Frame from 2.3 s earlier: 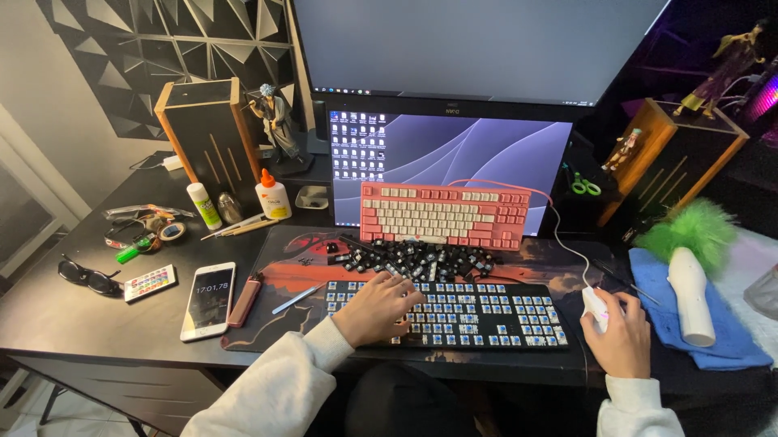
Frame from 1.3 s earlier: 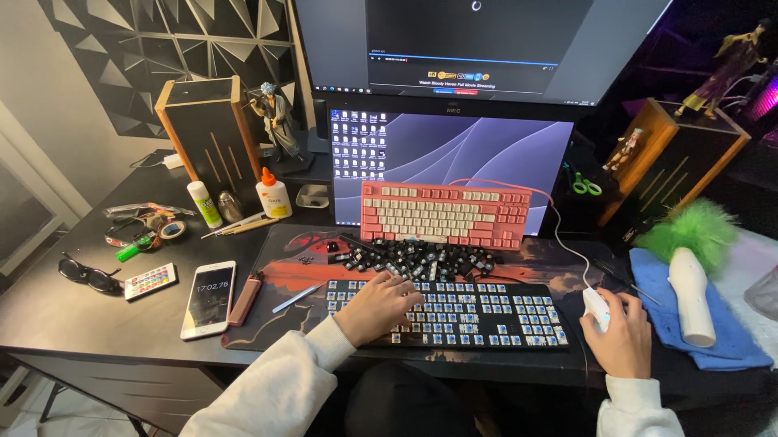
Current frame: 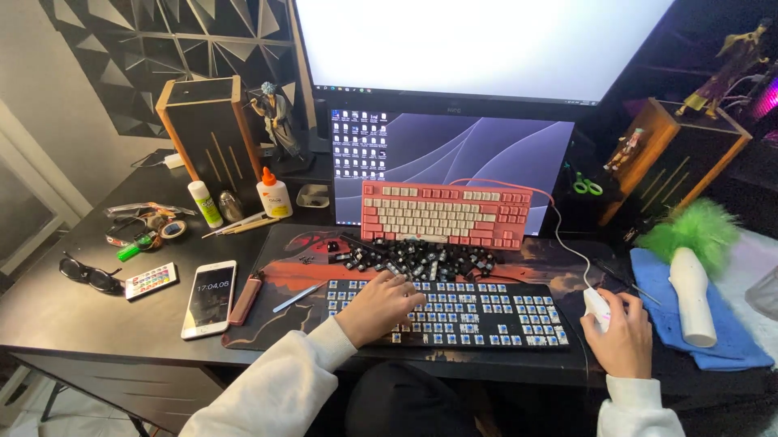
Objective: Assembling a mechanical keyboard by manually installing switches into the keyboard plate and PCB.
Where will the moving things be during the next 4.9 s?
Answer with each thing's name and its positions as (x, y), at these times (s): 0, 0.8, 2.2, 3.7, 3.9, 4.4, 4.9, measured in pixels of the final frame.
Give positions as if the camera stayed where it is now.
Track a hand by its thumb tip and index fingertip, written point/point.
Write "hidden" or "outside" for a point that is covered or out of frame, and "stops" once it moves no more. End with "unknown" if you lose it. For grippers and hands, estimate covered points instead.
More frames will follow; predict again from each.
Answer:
right hand: (592, 316)/(599, 291) (590, 316)/(595, 291) (579, 318)/(577, 291) stops

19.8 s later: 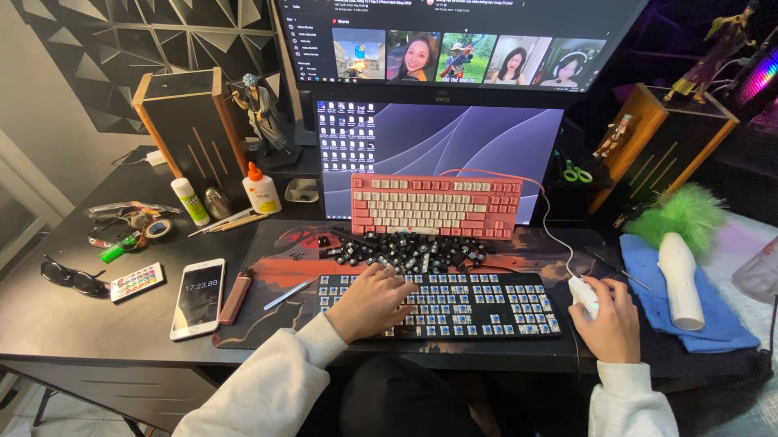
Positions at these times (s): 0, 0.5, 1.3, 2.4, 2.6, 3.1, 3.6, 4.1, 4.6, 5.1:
left hand: (414, 309)/(412, 291) (413, 309)/(410, 292) (412, 307)/(401, 291) (407, 305)/(391, 296) (408, 305)/(387, 298) (406, 304)/(384, 300) (407, 302)/(380, 302) (406, 303)/(384, 299) (408, 295)/(387, 295) (406, 294)/(384, 298)

